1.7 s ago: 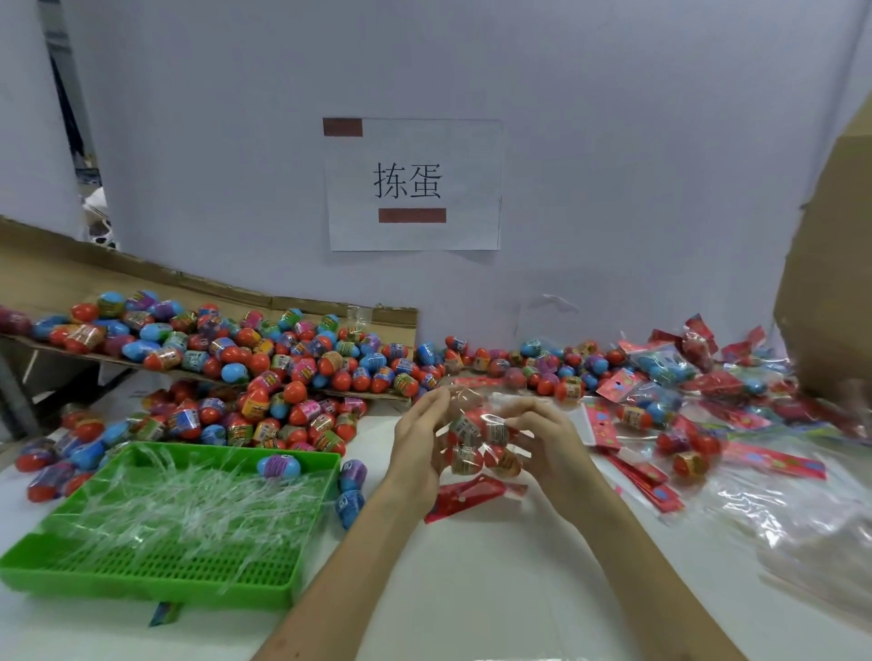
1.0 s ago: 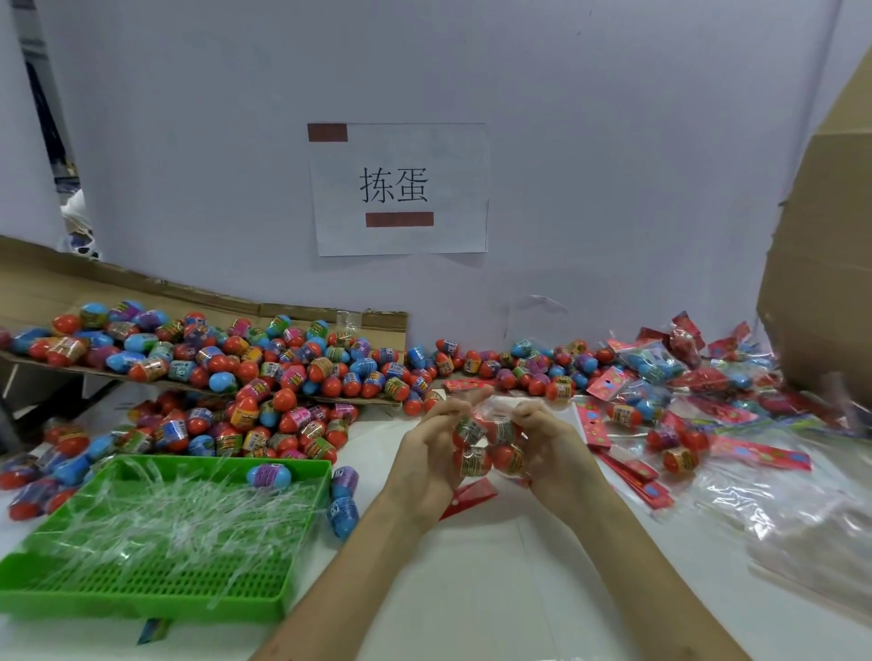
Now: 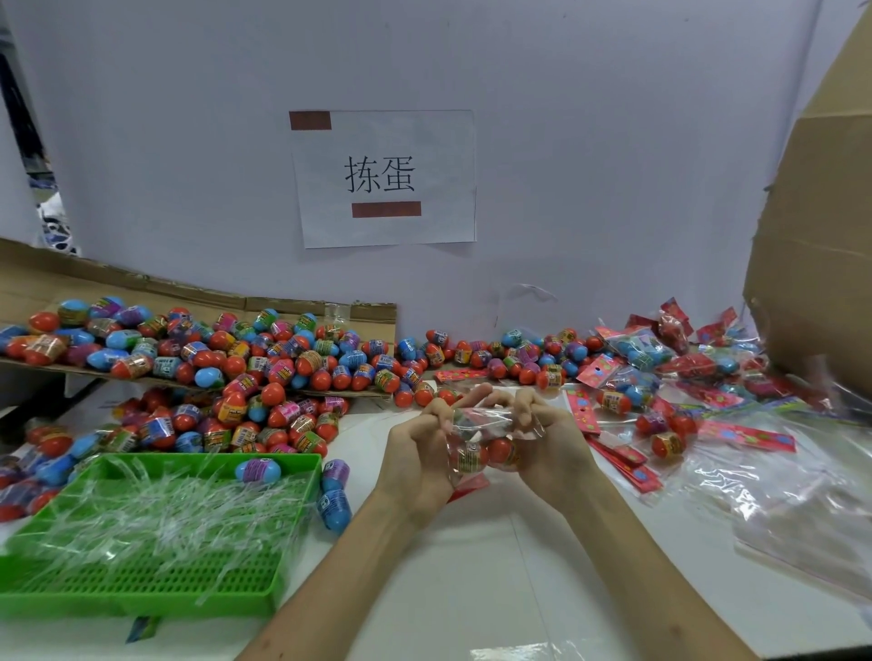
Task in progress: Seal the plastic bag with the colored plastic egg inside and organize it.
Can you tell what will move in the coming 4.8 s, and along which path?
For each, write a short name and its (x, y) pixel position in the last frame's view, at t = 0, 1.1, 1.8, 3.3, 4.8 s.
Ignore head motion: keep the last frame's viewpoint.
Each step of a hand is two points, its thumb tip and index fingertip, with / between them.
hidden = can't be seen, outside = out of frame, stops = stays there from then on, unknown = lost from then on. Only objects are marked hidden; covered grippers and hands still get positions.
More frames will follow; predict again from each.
clear bag of eggs with red header: (481, 442) (486, 447) (469, 432) (479, 416) (472, 448)
left hand: (458, 419)/(454, 426) (478, 443)/(462, 413) (465, 428)/(439, 403) (457, 400)/(452, 404) (461, 405)/(463, 403)
right hand: (506, 419)/(519, 423) (509, 420)/(522, 424) (487, 402)/(498, 403) (503, 398)/(491, 396) (479, 390)/(467, 404)

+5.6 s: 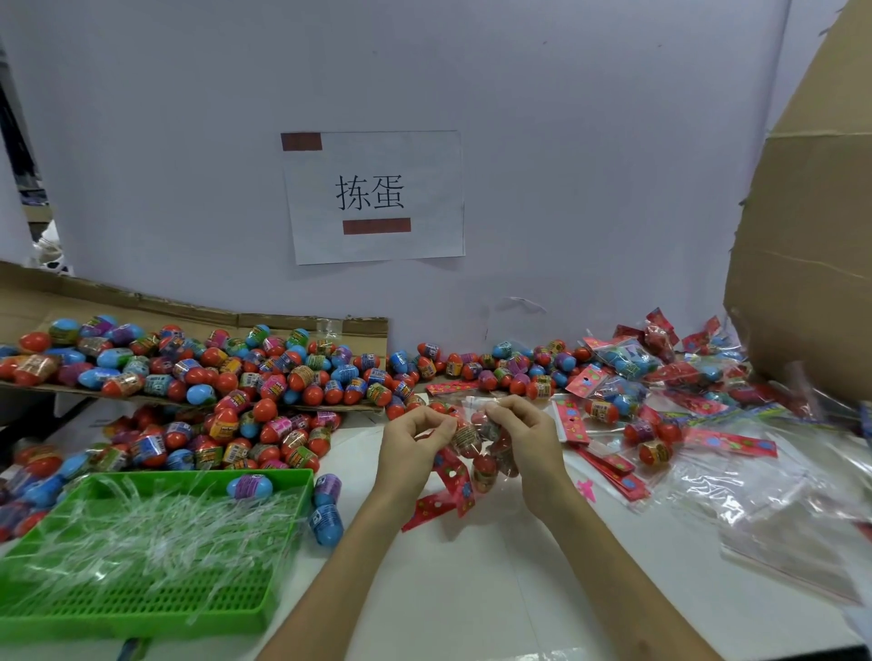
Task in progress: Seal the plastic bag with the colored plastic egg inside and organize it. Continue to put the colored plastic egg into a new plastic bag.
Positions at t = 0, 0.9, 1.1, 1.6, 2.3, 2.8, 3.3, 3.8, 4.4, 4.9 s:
clear bag of eggs with red header: (474, 455) (479, 465) (477, 467) (478, 466) (457, 430) (453, 429) (449, 428) (596, 258) hidden hidden
left hand: (452, 418)/(457, 432) (464, 428)/(470, 432) (454, 432)/(471, 432) (466, 435)/(468, 443) (425, 410)/(431, 415) (427, 414)/(431, 415) (426, 408)/(432, 408) (387, 409)/(404, 420) (415, 416)/(430, 425) (444, 431)/(458, 444)
right hand: (485, 404)/(482, 415) (483, 409)/(479, 428) (484, 408)/(478, 428) (483, 408)/(481, 435) (495, 386)/(477, 403) (501, 386)/(477, 402) (485, 395)/(472, 393) (596, 301)/(595, 305) (497, 435)/(498, 422) (510, 420)/(511, 423)

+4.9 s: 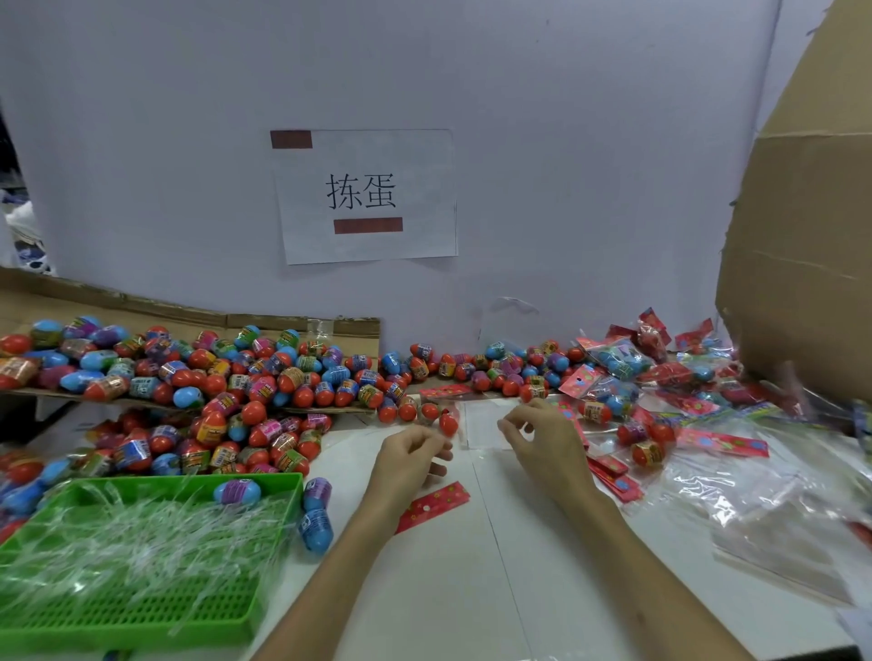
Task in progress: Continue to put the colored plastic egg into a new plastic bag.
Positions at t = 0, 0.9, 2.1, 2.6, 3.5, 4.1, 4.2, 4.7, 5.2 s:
clear plastic bag with red header: (497, 424) (444, 372) (450, 404) (455, 388) (440, 399) (419, 415) (412, 417) (329, 409) (313, 410)
left hand: (436, 433)/(451, 446) (463, 430)/(451, 425) (429, 415)/(427, 431) (443, 410)/(440, 429) (426, 445)/(444, 428) (444, 437)/(455, 440) (438, 438)/(450, 437) (362, 411)/(373, 408) (358, 412)/(367, 408)
right hand: (503, 421)/(503, 425) (488, 411)/(483, 398) (489, 400)/(484, 409) (484, 412)/(497, 412) (446, 453)/(447, 440) (451, 451)/(447, 446) (448, 450)/(441, 442) (388, 403)/(404, 356) (384, 403)/(389, 362)

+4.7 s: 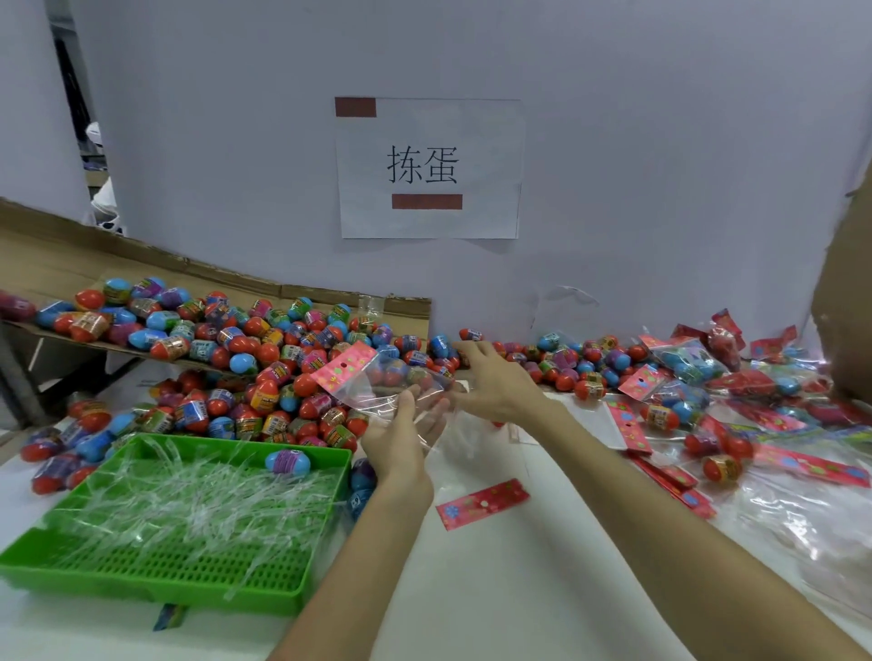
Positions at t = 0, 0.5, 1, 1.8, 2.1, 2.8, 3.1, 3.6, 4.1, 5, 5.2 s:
clear plastic bag with red header: (381, 388) (367, 389) (375, 393) (373, 395) (388, 386) (408, 383) (410, 376) (409, 372) (393, 379) (387, 388) (403, 384)
red egg with blue label: hidden hidden hidden (459, 401) (457, 402) (455, 396) (457, 393) (417, 403) (394, 398) (387, 403) (409, 402)
red egg with blue label: hidden hidden hidden (500, 414) (504, 412) (508, 410) (507, 410) (483, 435) (484, 443) (476, 400) (471, 404)
red egg with printed label: hidden hidden hidden (509, 456) (505, 457) hidden hidden hidden (509, 469) (508, 452) (516, 433)
left hand: (413, 394)/(424, 391) (409, 394)/(418, 391) (409, 395)/(417, 393) (405, 390)/(415, 386) (417, 388)/(431, 384) (433, 387)/(455, 385) (442, 384)/(463, 384) (459, 395)/(455, 393) (441, 383)/(456, 379) (433, 377)/(440, 376) (457, 383)/(469, 385)
right hand: (437, 387)/(455, 340) (430, 386)/(437, 345) (485, 360)/(489, 352) (469, 407)/(462, 385) (466, 407)/(475, 399) (472, 403)/(476, 392) (469, 402)/(473, 388) (459, 437)/(433, 410) (478, 434)/(444, 415) (465, 403)/(482, 385) (465, 404)/(466, 382)

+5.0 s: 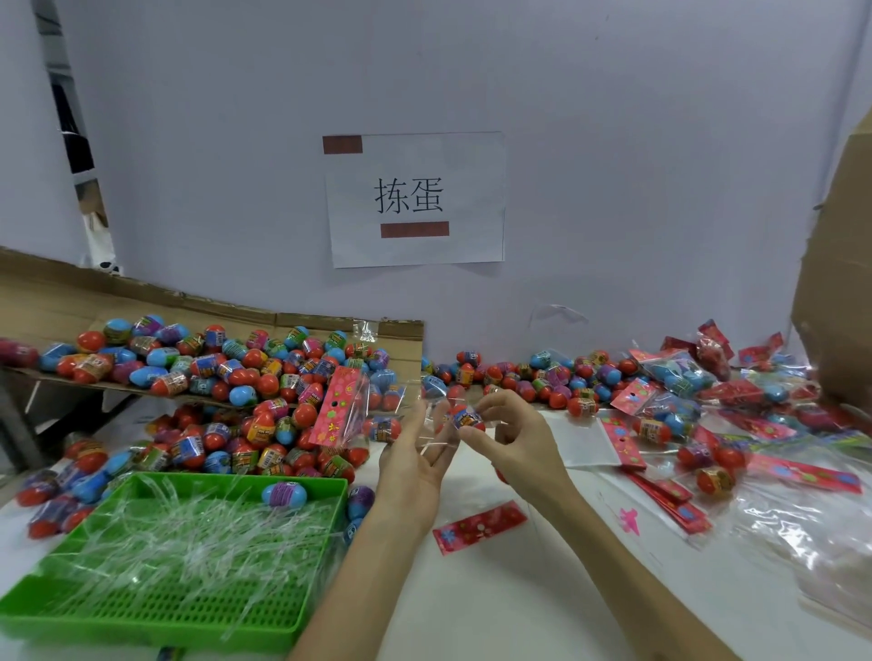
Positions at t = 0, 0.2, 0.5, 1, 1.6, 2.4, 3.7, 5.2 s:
clear plastic bag with red header: (381, 414) (396, 410) (415, 408) (435, 401) (440, 419) (441, 423) (431, 428) (435, 411)
red egg with blue label: (381, 429) (403, 428) (413, 419) (436, 413) (438, 430) (441, 430) (428, 432) (417, 431)
red egg with blue label: (469, 423) (463, 427) (471, 412) (462, 409) (452, 406) (448, 407) (438, 409) (416, 401)
red egg with printed label: (503, 473) (509, 453) (518, 425) (474, 417) (466, 418) (465, 417) (454, 413) (444, 396)
red egg with gold label: hidden hidden hidden (516, 428) (514, 426) (474, 438) (464, 441) (438, 419)
left hand: (425, 401)/(433, 399) (449, 407)/(462, 407) (439, 393)/(477, 402) (464, 400)/(494, 411) (476, 422)/(500, 425) (476, 417)/(506, 425) (465, 414)/(491, 407) (472, 411)/(489, 414)
right hand: (457, 426)/(474, 408) (458, 427)/(458, 405) (472, 417)/(481, 406) (485, 425)/(481, 400) (513, 430)/(487, 415) (501, 439)/(472, 420) (480, 411)/(478, 400) (481, 420)/(481, 418)

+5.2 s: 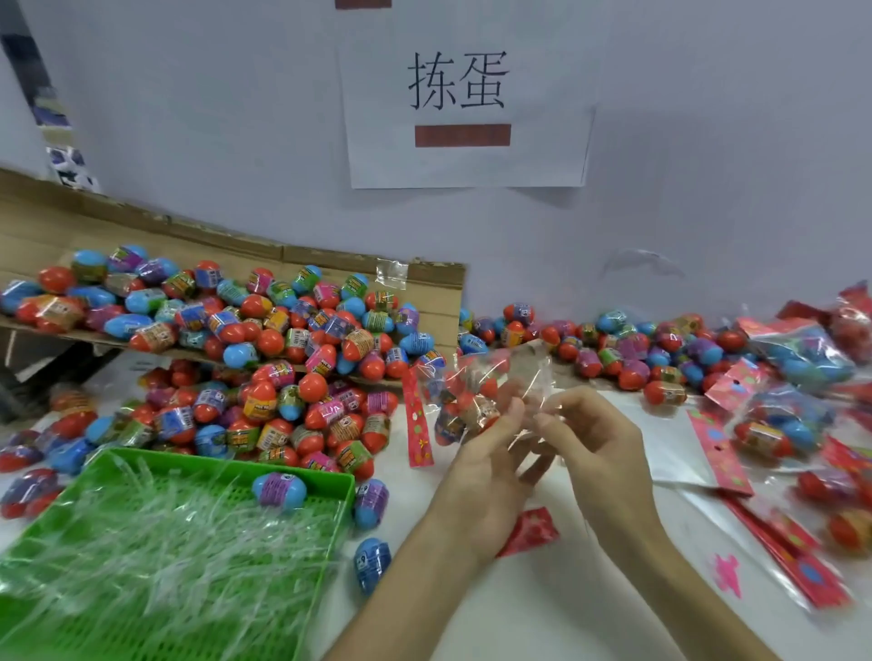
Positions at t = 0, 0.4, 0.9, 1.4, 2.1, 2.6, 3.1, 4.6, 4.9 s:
clear plastic bag with red header: (474, 401) (562, 384) (556, 463) (538, 456) (524, 463) (526, 456) (529, 455) (531, 459) (545, 488)
red egg with blue label: (450, 425) (482, 446) (529, 476) (514, 468) (501, 475) (503, 467) (505, 467) (506, 474) hidden
red egg with blue label: (450, 386) (500, 427) (575, 489) (559, 470) (543, 475) (547, 471) (549, 474) (547, 476) hidden
red egg with printed label: (488, 382) (574, 357) (544, 428) (524, 433) (505, 433) (498, 423) (505, 420) (507, 429) hidden
red egg with gold label: (478, 412) (583, 395) (576, 448) (558, 438) (543, 443) (547, 437) (545, 437) (543, 442) hidden
left hand: (525, 408)/(545, 406) (509, 395)/(531, 389) (556, 417)/(554, 401) (519, 414)/(519, 414) (505, 409)/(499, 415) (493, 395)/(503, 393) (476, 378)/(486, 379) (476, 403)/(489, 396) (509, 414)/(540, 395)
right hand: (535, 419)/(537, 423) (658, 370)/(660, 374) (591, 371)/(582, 385) (537, 414)/(540, 420) (524, 416)/(531, 427) (532, 408)/(532, 419) (549, 397)/(552, 404) (551, 413)/(576, 402) (534, 410)/(533, 397)

